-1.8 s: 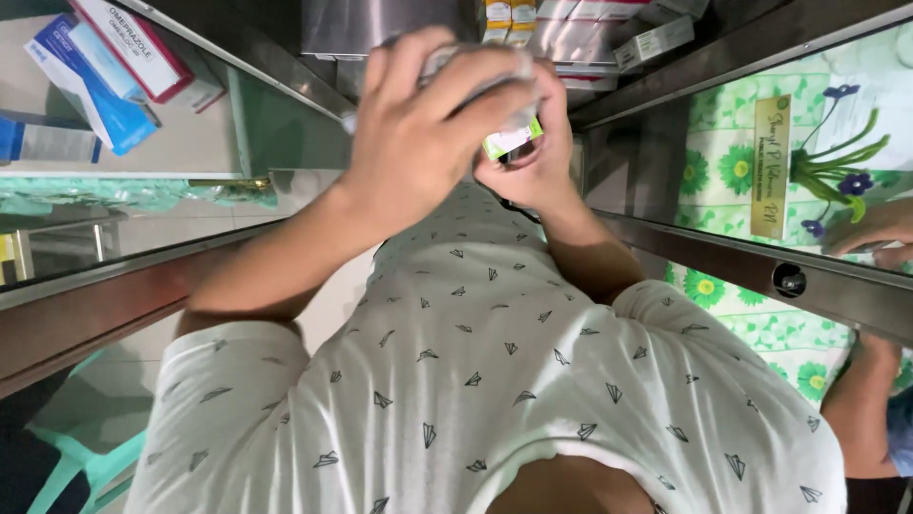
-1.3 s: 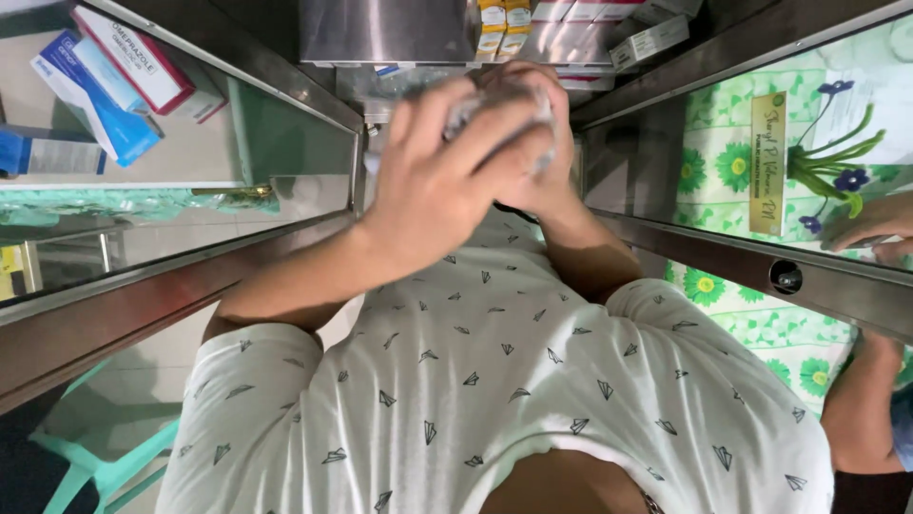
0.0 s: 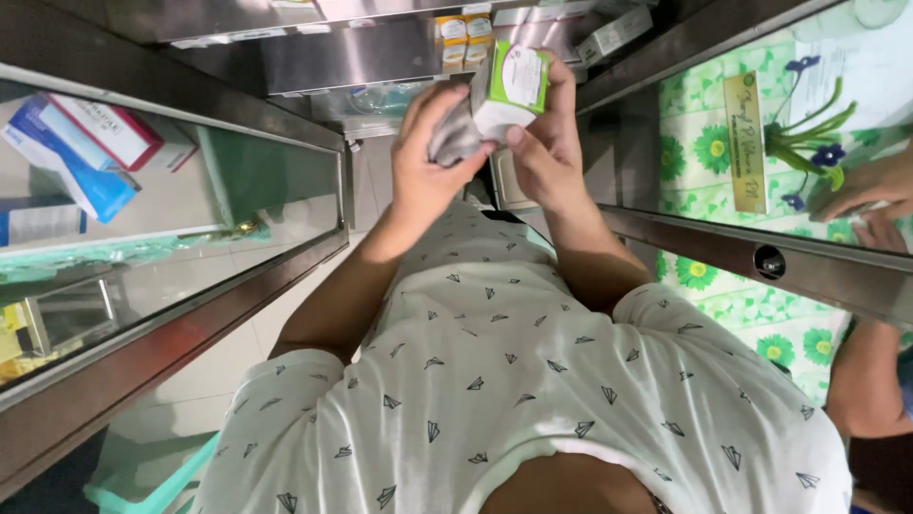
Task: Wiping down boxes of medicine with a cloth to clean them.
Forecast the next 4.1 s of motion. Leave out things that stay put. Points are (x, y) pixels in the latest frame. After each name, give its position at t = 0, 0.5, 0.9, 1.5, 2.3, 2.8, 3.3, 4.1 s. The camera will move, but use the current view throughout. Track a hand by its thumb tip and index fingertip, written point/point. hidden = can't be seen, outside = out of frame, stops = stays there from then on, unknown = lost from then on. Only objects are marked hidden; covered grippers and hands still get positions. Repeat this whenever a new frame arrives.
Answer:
grey cleaning cloth: (454, 131) (552, 47) (585, 11) outside (482, 31) (397, 53) hidden hidden
green and white medicine box: (511, 89) (600, 16) outside outside outside stops
left hand: (491, 143)/(457, 87) (579, 61)/(566, 7) (606, 19)/outside outside (507, 36)/outside (440, 62)/outside unknown
right hand: (511, 130)/(532, 54) (584, 51)/(625, 5) outside outside outside outside unknown

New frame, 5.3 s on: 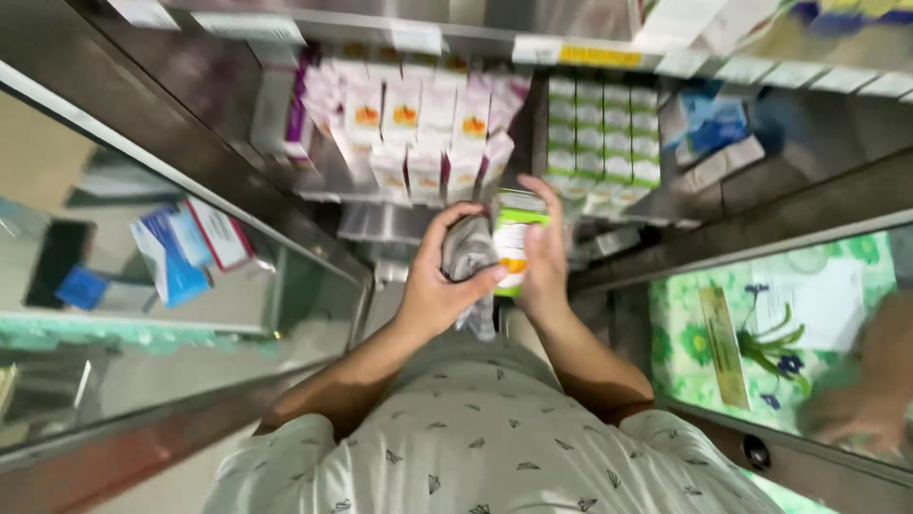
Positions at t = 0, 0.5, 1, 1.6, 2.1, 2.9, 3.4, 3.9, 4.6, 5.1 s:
grey cleaning cloth: (469, 257) (465, 289) (468, 301) (481, 261) (460, 258) (352, 339) (318, 408) (330, 433) (373, 342) (460, 274)
green and white medicine box: (518, 243) (495, 274) (500, 285) (492, 272) (482, 276) (381, 331) (352, 401) (341, 424) (396, 319) (487, 293)
left hand: (507, 268)/(475, 203) (498, 294)/(462, 243) (500, 306)/(471, 255) (480, 274)/(484, 240) (467, 272)/(488, 257) (381, 344)/(370, 322) (344, 409)/(334, 389) (362, 432)/(347, 419) (403, 360)/(403, 341) (489, 296)/(490, 282)
right hand: (534, 225)/(523, 172) (709, 417)/(721, 442) (561, 295)/(555, 235) (521, 245)/(495, 220) (520, 251)/(480, 230) (389, 288)/(353, 288) (340, 361)/(311, 372) (342, 389)/(313, 398) (417, 281)/(377, 280) (520, 262)/(480, 249)

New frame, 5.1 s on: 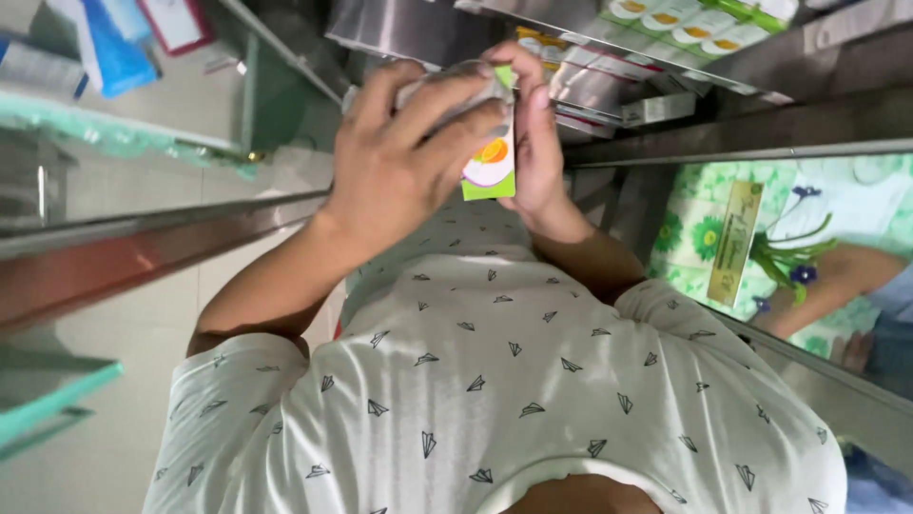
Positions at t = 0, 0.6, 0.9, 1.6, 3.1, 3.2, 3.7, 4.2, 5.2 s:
grey cleaning cloth: (456, 97) (547, 135) (565, 61) (507, 115) (499, 99) (502, 76) (537, 100) (512, 132) (548, 81)
green and white medicine box: (489, 136) (586, 92) (568, 110) (569, 113) (555, 117) (546, 121) (551, 117) (557, 113) (552, 131)
left hand: (492, 141)/(497, 119) (563, 162)/(584, 148) (581, 104)/(595, 95) (530, 147)/(549, 142) (534, 130)/(551, 119) (534, 104)/(552, 102) (546, 130)/(574, 131) (526, 151)/(554, 147) (538, 99)/(574, 105)
right hand: (550, 92)/(492, 65) (663, 77)/(611, 35) (647, 87)/(596, 43) (643, 101)/(593, 55) (509, 126)/(541, 68) (514, 124)/(535, 69) (527, 100)/(526, 75) (541, 98)/(531, 74) (506, 106)/(527, 71)

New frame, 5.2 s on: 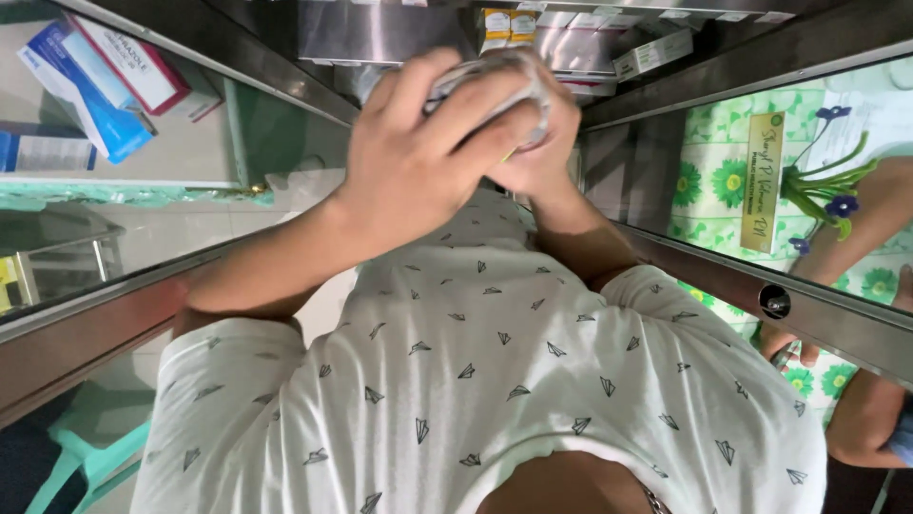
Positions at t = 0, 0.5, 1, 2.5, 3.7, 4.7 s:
grey cleaning cloth: (492, 93) (502, 100) (481, 149) (483, 78) (468, 60) (477, 125)
green and white medicine box: (516, 136) (524, 143) (509, 119) (505, 116) (498, 119) (504, 103)
left hand: (487, 112)/(524, 111) (507, 118)/(537, 116) (490, 160)/(517, 159) (518, 106)/(528, 104) (508, 99)/(513, 94) (519, 142)/(527, 135)
right hand: (465, 121)/(479, 82) (482, 145)/(491, 92) (478, 123)/(480, 81) (554, 64)/(516, 32) (524, 72)/(499, 41) (545, 62)/(508, 34)

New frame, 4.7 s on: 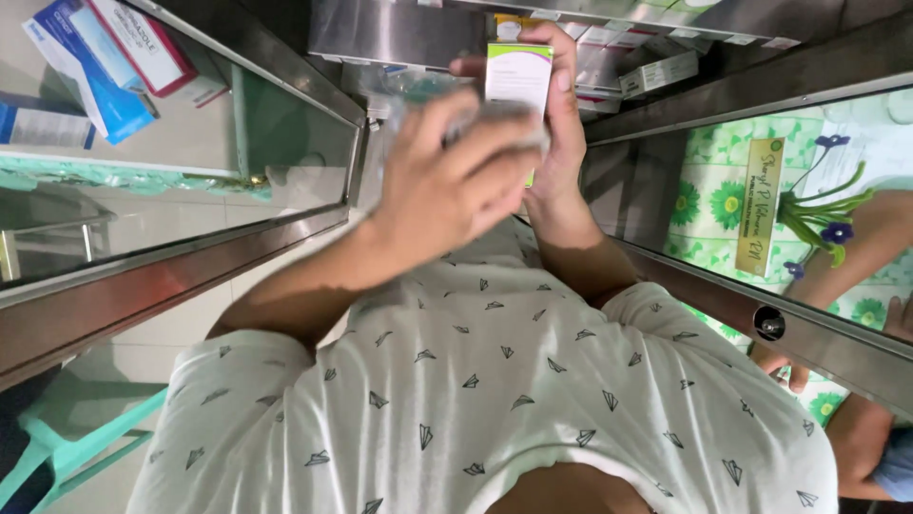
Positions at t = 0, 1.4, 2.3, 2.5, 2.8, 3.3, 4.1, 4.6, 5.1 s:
grey cleaning cloth: (488, 131) (476, 135) (480, 101) (473, 156) (475, 164) (494, 159) (509, 158) (505, 143) (511, 117)
green and white medicine box: (516, 111) (511, 125) (509, 127) (517, 110) (525, 89) (530, 107) (547, 108) (531, 102) (524, 118)
left hand: (529, 151)/(538, 144) (522, 162)/(527, 154) (526, 140)/(527, 132) (514, 179)/(517, 177) (508, 191)/(513, 183) (534, 187)/(542, 176) (555, 195)/(554, 175) (522, 164)/(545, 160) (533, 145)/(547, 133)
right hand: (561, 73)/(525, 43) (556, 88)/(519, 60) (543, 94)/(519, 62) (549, 96)/(532, 46) (566, 54)/(491, 39) (568, 89)/(510, 43) (576, 86)/(526, 33) (571, 76)/(518, 39) (564, 88)/(518, 81)

